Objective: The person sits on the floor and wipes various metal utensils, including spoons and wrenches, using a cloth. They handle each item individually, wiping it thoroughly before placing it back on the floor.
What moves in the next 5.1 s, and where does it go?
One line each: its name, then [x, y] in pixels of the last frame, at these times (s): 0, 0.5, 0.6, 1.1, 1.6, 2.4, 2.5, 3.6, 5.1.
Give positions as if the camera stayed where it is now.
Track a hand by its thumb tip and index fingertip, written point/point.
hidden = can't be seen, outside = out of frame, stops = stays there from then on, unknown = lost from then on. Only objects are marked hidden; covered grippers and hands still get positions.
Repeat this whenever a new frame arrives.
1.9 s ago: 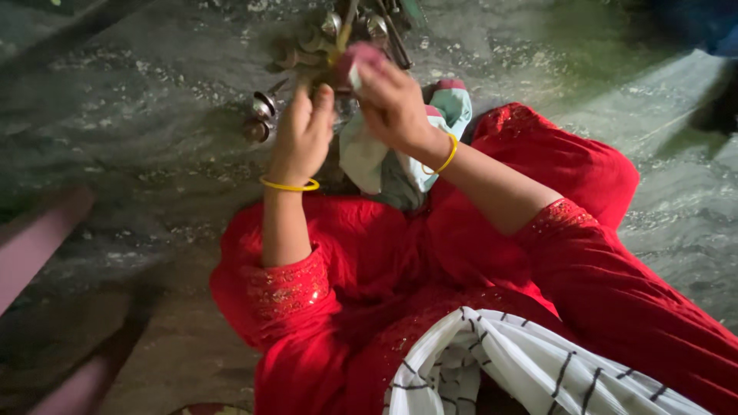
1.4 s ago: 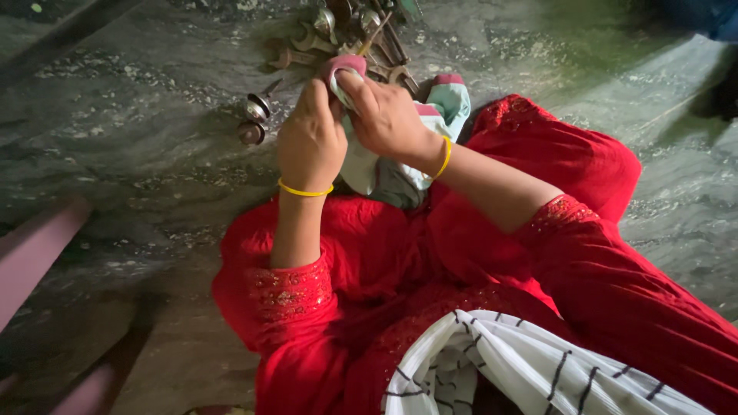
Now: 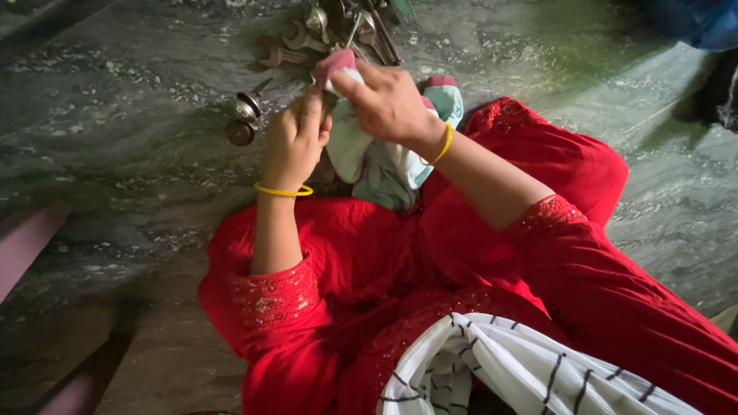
mint green cloth with pink trim: [386, 144] [389, 134] [391, 126] [388, 149] [387, 132] [390, 144] [397, 128] [400, 141] [388, 152]
yellow-handled screwdriver: [338, 67] [339, 81] [343, 78] [332, 84] [337, 84] [343, 85] [336, 97] [307, 69] [296, 73]
left hand: [313, 88]/[326, 125] [329, 99]/[326, 126] [336, 103]/[326, 118] [328, 116]/[324, 92] [337, 111]/[327, 96] [340, 97]/[336, 109] [334, 100]/[334, 133] [308, 84]/[298, 80] [291, 93]/[286, 65]
right hand: [357, 92]/[338, 70] [367, 67]/[369, 22] [378, 40]/outside [360, 76]/[335, 71] [392, 32]/[370, 26] [376, 49]/[362, 54] [414, 7]/[409, 18] [339, 86]/[331, 39] [332, 82]/[321, 42]

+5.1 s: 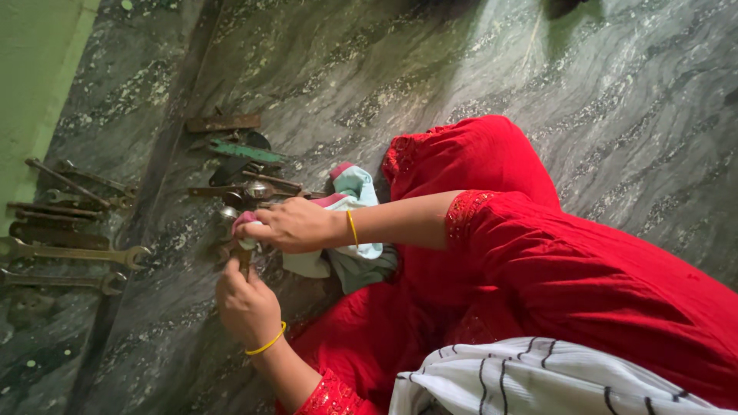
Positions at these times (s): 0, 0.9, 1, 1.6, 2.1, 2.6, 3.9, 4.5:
yellow-handled screwdriver: [244, 254] [214, 273] [261, 249] [279, 233] [280, 255] [276, 276] [262, 230] [252, 220]
left hand: [252, 265]/[235, 256] [222, 283]/[227, 273] [270, 265]/[269, 269] [301, 263]/[286, 257] [259, 266]/[253, 260] [249, 286]/[249, 273] [266, 254]/[278, 252] [269, 253]/[262, 250]
right hand: [267, 239]/[242, 229] [256, 227]/[238, 226] [264, 248]/[247, 248] [273, 220]/[265, 219] [273, 254]/[269, 254] [283, 276]/[282, 274] [291, 219]/[253, 202] [304, 238]/[268, 238]

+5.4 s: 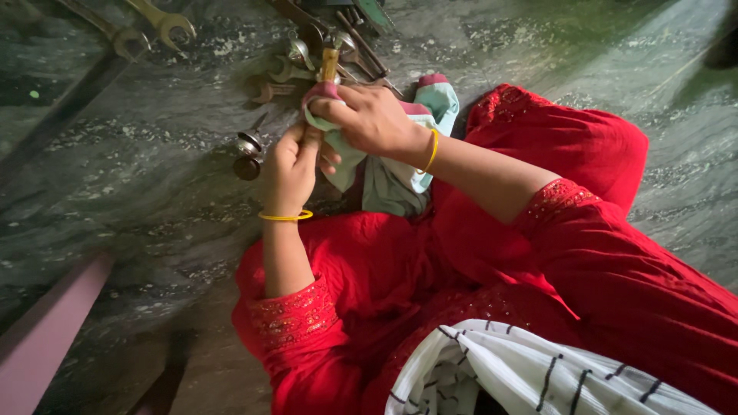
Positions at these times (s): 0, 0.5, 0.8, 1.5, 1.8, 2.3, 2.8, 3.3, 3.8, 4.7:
mint green cloth with pink trim: [386, 161] [384, 151] [385, 152] [383, 154] [385, 152] [383, 143] [383, 153] [383, 155] [387, 145] [384, 156]
yellow-handled screwdriver: [326, 81] [325, 100] [327, 101] [319, 113] [318, 110] [311, 96] [316, 94] [309, 103] [282, 84] [83, 94]
left hand: [316, 127]/[327, 131] [327, 138]/[318, 134] [326, 138]/[312, 129] [322, 134]/[314, 119] [320, 134]/[309, 121] [296, 123]/[291, 113] [310, 124]/[309, 141] [300, 125]/[299, 139] [278, 119]/[290, 117] [108, 129]/[85, 105]
right hand: [336, 122]/[316, 101] [347, 93]/[330, 51] [344, 102]/[327, 78] [348, 111]/[325, 81] [345, 105]/[327, 69] [350, 72]/[346, 38] [325, 102]/[303, 86] [330, 105]/[320, 50] [349, 70]/[345, 23] [339, 107]/[320, 71]

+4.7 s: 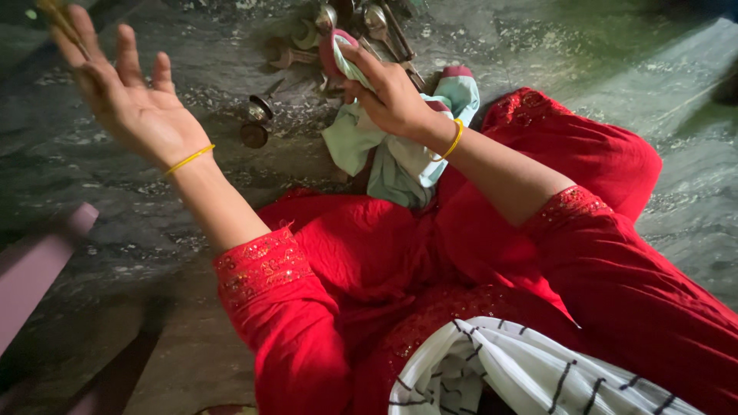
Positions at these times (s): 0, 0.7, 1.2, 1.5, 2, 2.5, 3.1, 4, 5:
mint green cloth with pink trim: [392, 144] [393, 142] [392, 142] [393, 145] [391, 144] [390, 146] [386, 143] [386, 164] [393, 154]
yellow-handled screwdriver: [60, 23] [106, 11] hidden hidden hidden hidden hidden hidden hidden
shiny steel knob with screw: [261, 108] [261, 108] [261, 108] [261, 108] [254, 112] [295, 80] [308, 93] [327, 211] [332, 219]
left hand: [88, 70]/[58, 36] [131, 45]/[113, 30] [165, 44]/[85, 9] [227, 100]/[208, 87] [271, 123]/[247, 104] [303, 77]/[291, 54] [341, 71]/[329, 56] [306, 159]/[322, 157] [317, 164]/[312, 162]
right hand: [351, 86]/[339, 44] [353, 93]/[336, 56] [353, 93]/[336, 59] [352, 97]/[332, 62] [346, 99]/[327, 65] [351, 96]/[344, 51] [348, 82]/[344, 67] [381, 168]/[360, 150] [354, 194]/[341, 161]

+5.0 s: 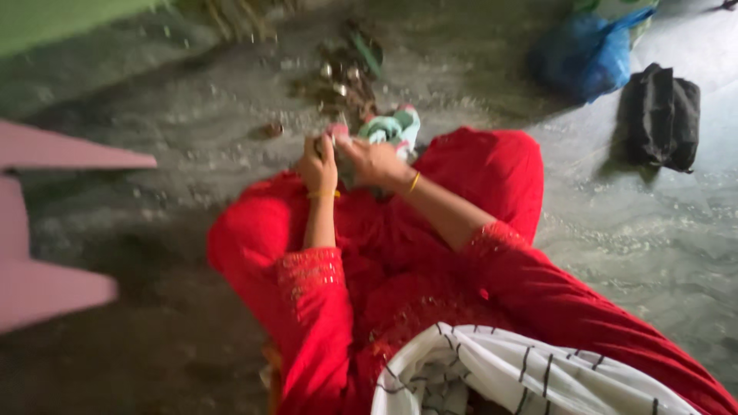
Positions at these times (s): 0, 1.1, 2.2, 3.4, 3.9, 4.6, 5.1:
shiny steel knob with screw: [329, 141] [343, 119] [332, 122] [323, 121] [286, 117] [299, 119] [310, 125]
left hand: [326, 135]/[323, 140] [333, 122]/[326, 111] [320, 109]/[315, 112] [321, 116]/[312, 108] [283, 114]/[273, 104] [287, 112]/[294, 113] [299, 115]/[308, 115]
right hand: [353, 173]/[343, 139] [345, 123]/[351, 121] [333, 133]/[338, 126] [321, 129]/[309, 143] [318, 138]/[320, 138] [322, 138]/[319, 118] [324, 138]/[324, 112]

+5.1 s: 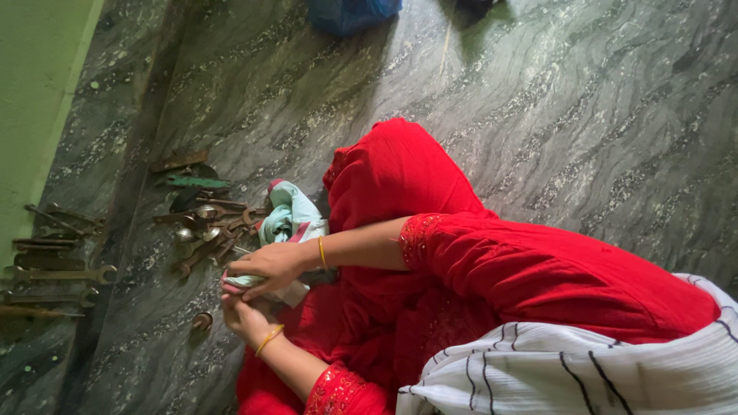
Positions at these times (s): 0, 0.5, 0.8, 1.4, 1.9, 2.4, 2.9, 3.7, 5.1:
mint green cloth with pink trim: [286, 240] [286, 231] [292, 235] [305, 246] [315, 251] [327, 251] [314, 254] [310, 251] [312, 248]
shiny steel knob with screw: [236, 288] [245, 283] [251, 276] [235, 274] [244, 269] [253, 268] [261, 262] [261, 259] [257, 252]
left hand: [222, 294]/[232, 277] [249, 279]/[250, 277] [256, 277]/[255, 278] [240, 273]/[241, 273] [248, 271]/[247, 273] [255, 270]/[242, 262] [258, 264]/[251, 257] [263, 257]/[257, 257] [254, 261]/[260, 250]
right hand: [247, 301]/[229, 281] [246, 285]/[226, 268] [241, 280]/[273, 264] [255, 266]/[232, 264] [251, 273]/[243, 251] [283, 254]/[235, 248] [284, 257]/[238, 254] [272, 257]/[245, 248] [264, 240]/[246, 230]

